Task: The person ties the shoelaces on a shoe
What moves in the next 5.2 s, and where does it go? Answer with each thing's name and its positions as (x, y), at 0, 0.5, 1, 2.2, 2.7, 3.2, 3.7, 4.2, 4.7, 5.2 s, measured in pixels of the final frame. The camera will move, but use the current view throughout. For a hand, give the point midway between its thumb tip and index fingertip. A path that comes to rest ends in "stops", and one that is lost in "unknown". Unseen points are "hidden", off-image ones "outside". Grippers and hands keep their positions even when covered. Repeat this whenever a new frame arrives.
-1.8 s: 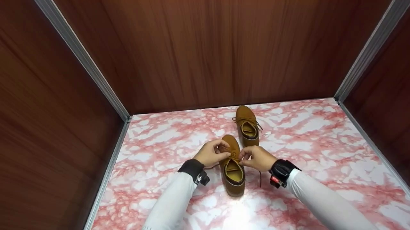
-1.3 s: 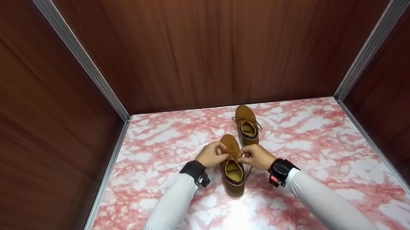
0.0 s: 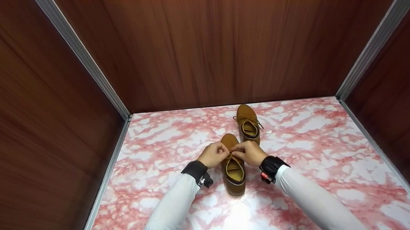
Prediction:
left hand: (231, 152) (230, 154) (231, 157) (228, 147) (234, 151) (234, 152) (234, 152) (233, 152) (230, 150) (223, 149)
right hand: (234, 151) (237, 151) (237, 152) (237, 154) (238, 154) (244, 154) (242, 165) (245, 161) (245, 157) (250, 148)

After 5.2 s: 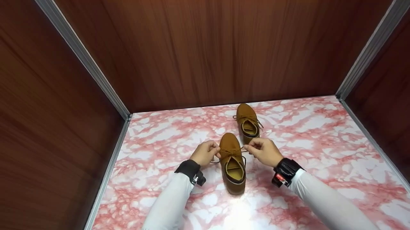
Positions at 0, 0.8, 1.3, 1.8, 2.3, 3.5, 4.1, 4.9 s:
left hand: (223, 148) (216, 152) (219, 152) (216, 151) (214, 155) (216, 158) (219, 157) (217, 152)
right hand: (250, 147) (256, 150) (255, 150) (260, 147) (260, 151) (259, 156) stops

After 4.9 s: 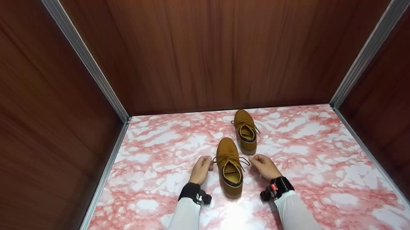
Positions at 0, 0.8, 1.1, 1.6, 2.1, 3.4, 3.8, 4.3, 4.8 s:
tan suede lace-up shoe: (230, 167) (230, 167) (230, 167) (230, 167) (230, 167) (218, 138) (218, 134) stops
left hand: (215, 156) (220, 164) (225, 165) (225, 167) (226, 169) (216, 141) (215, 135) (215, 136) (214, 140)
right hand: (254, 159) (250, 167) (246, 169) (245, 171) (243, 174) (229, 143) (229, 138) (229, 139) (230, 143)

